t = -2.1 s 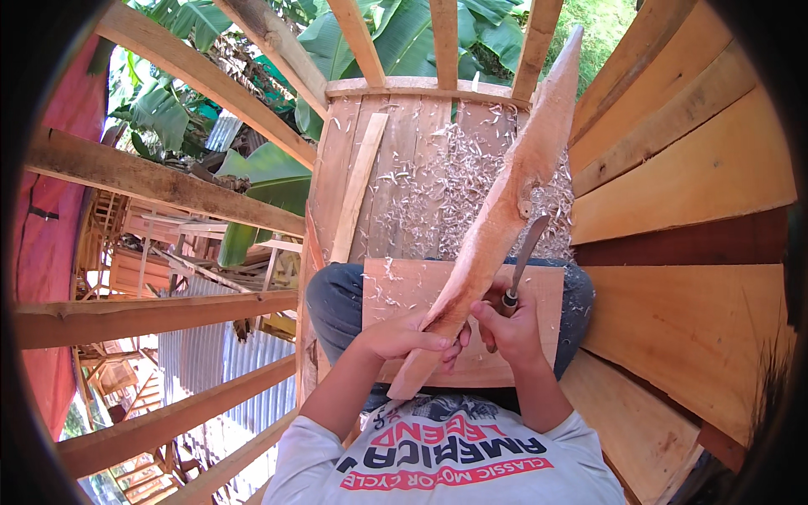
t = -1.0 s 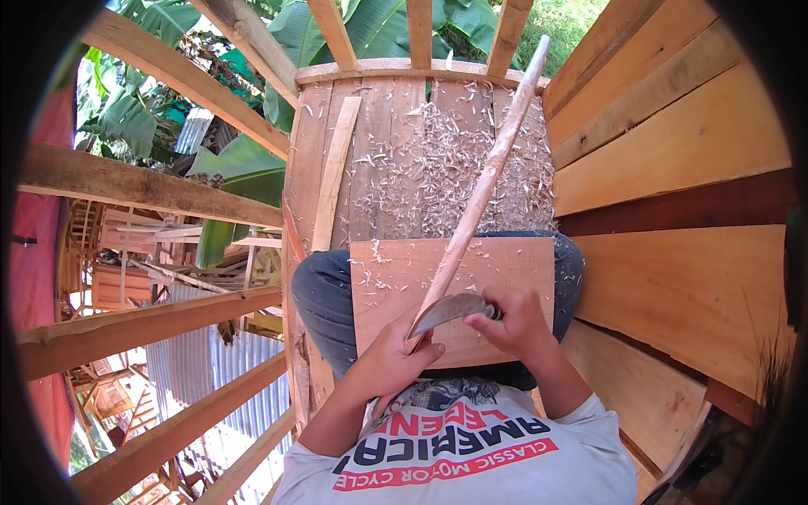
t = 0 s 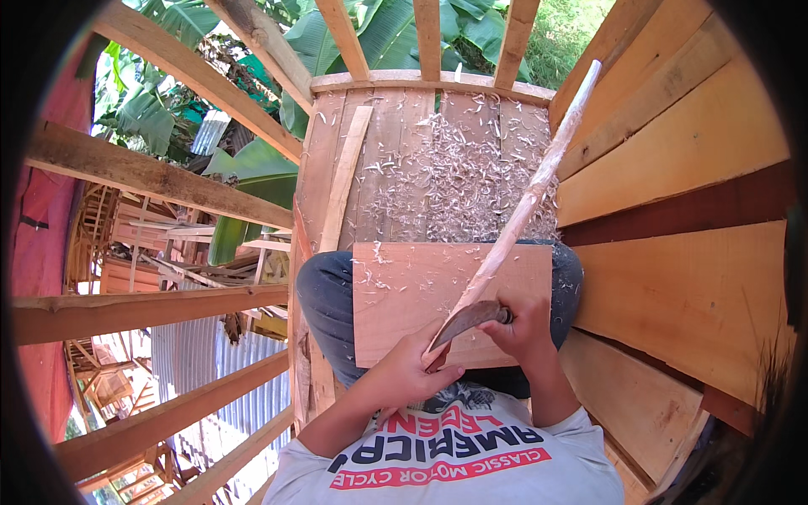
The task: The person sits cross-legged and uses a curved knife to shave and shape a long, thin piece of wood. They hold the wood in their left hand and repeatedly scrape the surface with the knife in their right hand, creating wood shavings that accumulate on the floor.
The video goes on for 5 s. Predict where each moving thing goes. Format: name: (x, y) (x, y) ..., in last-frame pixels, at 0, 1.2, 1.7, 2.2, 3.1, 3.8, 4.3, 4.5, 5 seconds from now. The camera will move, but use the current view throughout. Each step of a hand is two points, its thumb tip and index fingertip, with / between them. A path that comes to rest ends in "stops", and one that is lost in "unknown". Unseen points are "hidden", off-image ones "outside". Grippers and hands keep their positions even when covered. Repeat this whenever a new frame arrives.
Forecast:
long carved wooden piece: (509, 234) (526, 239) (527, 246) (536, 254) (507, 235) (516, 234) (520, 234) (520, 237) (523, 254)
curved knife: (477, 314) (503, 293) (494, 307) (540, 274) (521, 270) (520, 269) (494, 293) (495, 295) (509, 289)
left hand: (465, 371)/(448, 354) (484, 367)/(470, 349) (492, 370)/(477, 351) (484, 385)/(464, 371) (477, 380)/(454, 361) (485, 368)/(465, 353) (490, 366)/(470, 351) (487, 366)/(466, 352) (491, 385)/(469, 368)
right hand: (475, 312)/(503, 305) (500, 304)/(509, 299) (489, 322)/(501, 314) (540, 295)/(548, 296) (520, 294)/(532, 287) (518, 290)/(520, 282) (491, 312)/(499, 303) (491, 316)/(499, 305) (497, 314)/(514, 305)

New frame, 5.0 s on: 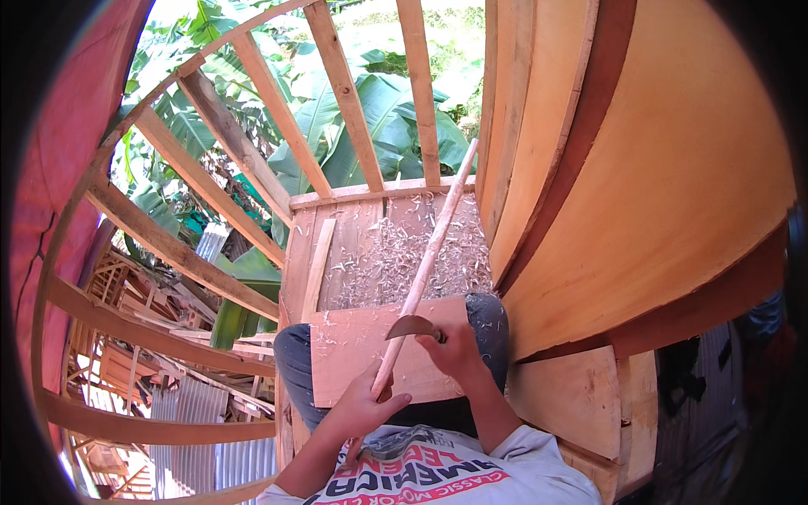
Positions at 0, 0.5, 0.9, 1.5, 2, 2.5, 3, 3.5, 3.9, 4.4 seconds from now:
long carved wooden piece: (415, 293) (422, 297) (414, 310) (408, 298) (409, 297) (419, 300) (410, 299) (429, 317) (410, 290) (417, 294)
curved knife: (419, 326) (428, 325) (426, 329) (410, 348) (403, 353) (447, 305) (407, 364) (505, 285) (406, 348) (427, 329)
left hand: (410, 398)/(392, 387) (402, 404)/(389, 385) (405, 411)/(393, 393) (403, 402)/(391, 391) (403, 399)/(398, 388) (410, 411)/(403, 396) (415, 401)/(414, 364) (423, 417)/(409, 404) (411, 387)/(398, 374) (413, 398)/(393, 366)
right hand: (408, 343)/(432, 341) (417, 336)/(449, 335) (418, 335)/(452, 336) (402, 354)/(422, 355) (404, 356)/(424, 356) (443, 317)/(461, 329) (402, 370)/(431, 358) (489, 292)/(501, 315) (403, 357)/(420, 360) (419, 341)/(448, 340)

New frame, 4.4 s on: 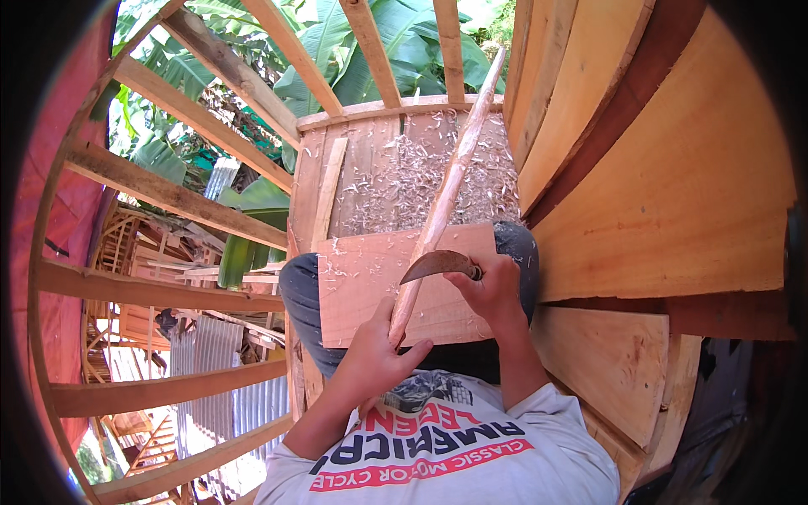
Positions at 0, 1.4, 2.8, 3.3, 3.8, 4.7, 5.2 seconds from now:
long carved wooden piece: (437, 221) (444, 220) (428, 192) (415, 189) (394, 191) (459, 193) (446, 190)
curved knife: (447, 261) (449, 271) (440, 278) (429, 267) (491, 197) (457, 229) (447, 255)
left hand: (429, 344)/(407, 304) (437, 344)/(413, 314) (406, 302)/(381, 278) (402, 299)/(380, 272) (396, 298)/(378, 276) (414, 294)/(395, 271) (411, 294)/(387, 268)
right hand: (438, 277)/(470, 275) (442, 277)/(486, 273) (428, 290)/(473, 282) (419, 277)/(472, 263) (475, 206)/(493, 235) (440, 246)/(437, 255) (446, 264)/(483, 268)

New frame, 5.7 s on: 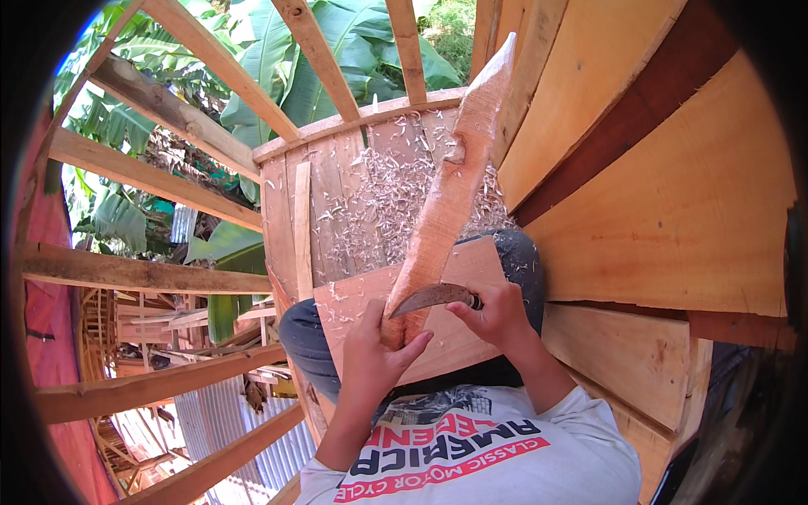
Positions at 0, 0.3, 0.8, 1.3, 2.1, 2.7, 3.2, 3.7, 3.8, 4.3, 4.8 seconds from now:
long carved wooden piece: (441, 221) (451, 217) (436, 214) (446, 217) (432, 213) (431, 224) (422, 223) (431, 225) (432, 224) (443, 224) (456, 214)
curved knife: (443, 294) (458, 277) (455, 285) (469, 283) (446, 297) (449, 301) (445, 296) (454, 301) (454, 301) (538, 219) (474, 278)
left hand: (426, 334)/(393, 311) (432, 335)/(400, 310) (438, 333)/(403, 314) (450, 356)/(418, 329) (434, 350)/(404, 325) (434, 353)/(405, 320) (430, 346)/(399, 318) (436, 350)/(403, 324) (433, 351)/(401, 326) (451, 359)/(421, 323) (459, 344)/(426, 313)
right hand: (443, 310)/(472, 302) (457, 289)/(496, 280) (456, 297)/(467, 291) (466, 298)/(496, 282) (465, 339)/(468, 338) (460, 336)/(467, 327) (451, 334)/(460, 330) (463, 339)/(471, 331) (463, 335)/(473, 328) (507, 256)/(521, 269) (473, 301)/(475, 296)

